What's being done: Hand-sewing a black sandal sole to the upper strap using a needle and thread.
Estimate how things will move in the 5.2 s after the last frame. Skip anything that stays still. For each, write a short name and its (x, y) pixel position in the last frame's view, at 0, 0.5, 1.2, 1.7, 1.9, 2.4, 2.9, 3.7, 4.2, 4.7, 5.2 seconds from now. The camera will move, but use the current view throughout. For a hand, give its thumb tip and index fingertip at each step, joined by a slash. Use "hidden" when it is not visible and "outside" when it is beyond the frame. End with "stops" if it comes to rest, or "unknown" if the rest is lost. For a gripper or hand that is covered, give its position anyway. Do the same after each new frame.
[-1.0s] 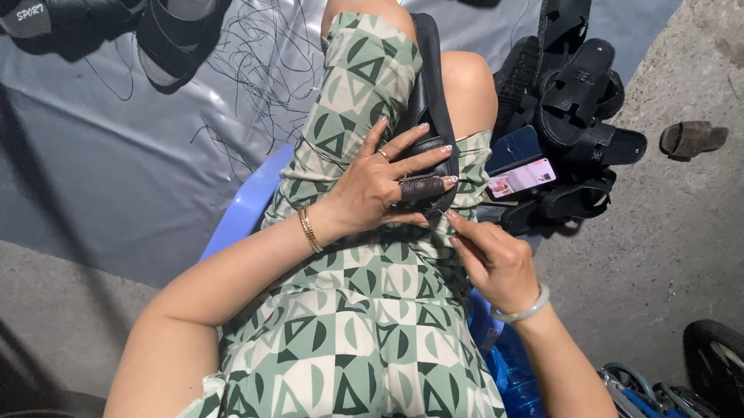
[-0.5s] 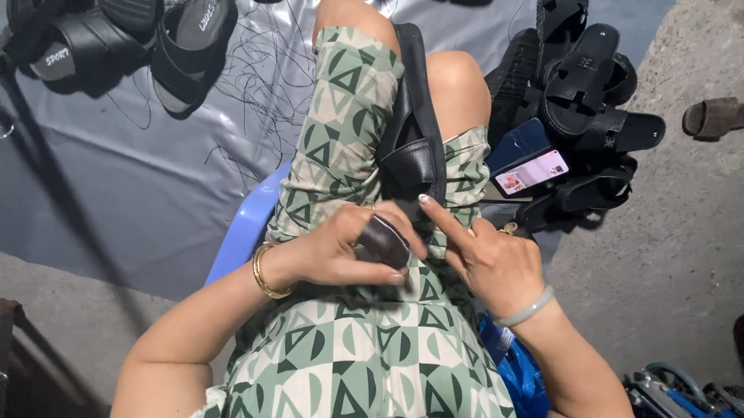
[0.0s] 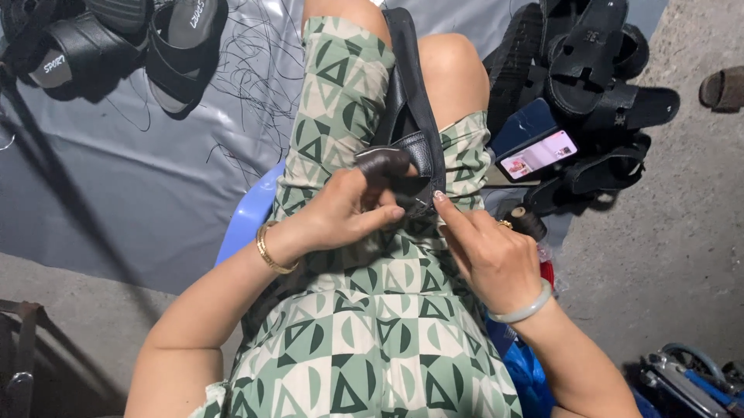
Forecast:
black slide sandal: (410, 114) (407, 111) (452, 106) (470, 130) (484, 136) (486, 134) (461, 135) (518, 146) (484, 139) stops
wooden-handled sewing awl: (505, 225) (491, 225) (471, 225) (461, 254) (476, 252) (472, 255) hidden hidden hidden (551, 244) (485, 195)
black sewing thread: (416, 200) (457, 218) (405, 210) (421, 246) (420, 243) hidden hidden (437, 179) (427, 190) (418, 201) hidden
left hand: (405, 214)/(411, 194) (423, 205)/(441, 185) (382, 211)/(368, 212) (413, 260)/(400, 257) (397, 250)/(386, 245) (325, 203)/(325, 211) (392, 212)/(397, 201) (355, 121)/(341, 145) (401, 202)/(402, 159) (291, 148)/(290, 140) (333, 157)/(323, 135)
right hand: (449, 232)/(434, 202) (508, 292)/(494, 260) (448, 216)/(436, 222) (449, 251)/(434, 240) (463, 251)/(448, 241) (455, 243)/(472, 216) (446, 224)/(463, 203) (509, 225)/(501, 246) (491, 207)/(477, 225) (556, 210)/(538, 220) (473, 187)/(467, 178)

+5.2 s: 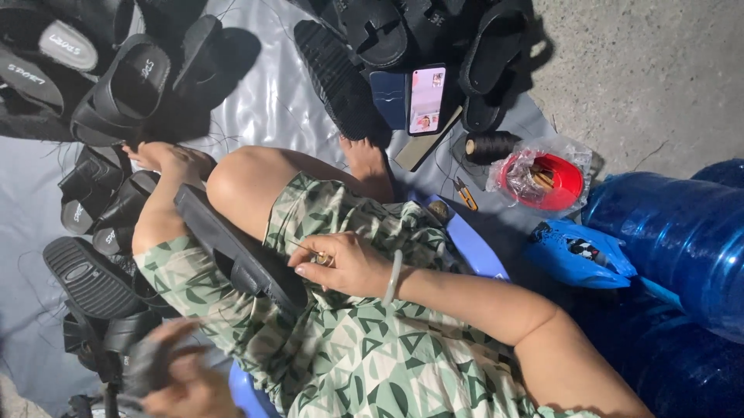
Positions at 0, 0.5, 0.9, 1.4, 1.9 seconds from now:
black slide sandal: (242, 253) (223, 252) (224, 251) (230, 258) (230, 258)
black sewing thread: hidden hidden hidden (228, 333) (256, 320)
left hand: (191, 351)/(188, 331) (302, 318)/(289, 344) (305, 314)/(284, 348) (178, 361)/(162, 387) (218, 348)/(210, 362)
right hand: (297, 270)/(293, 264) (272, 297)/(271, 265) (278, 300)/(278, 264) (324, 297)/(316, 265) (340, 293)/(316, 275)

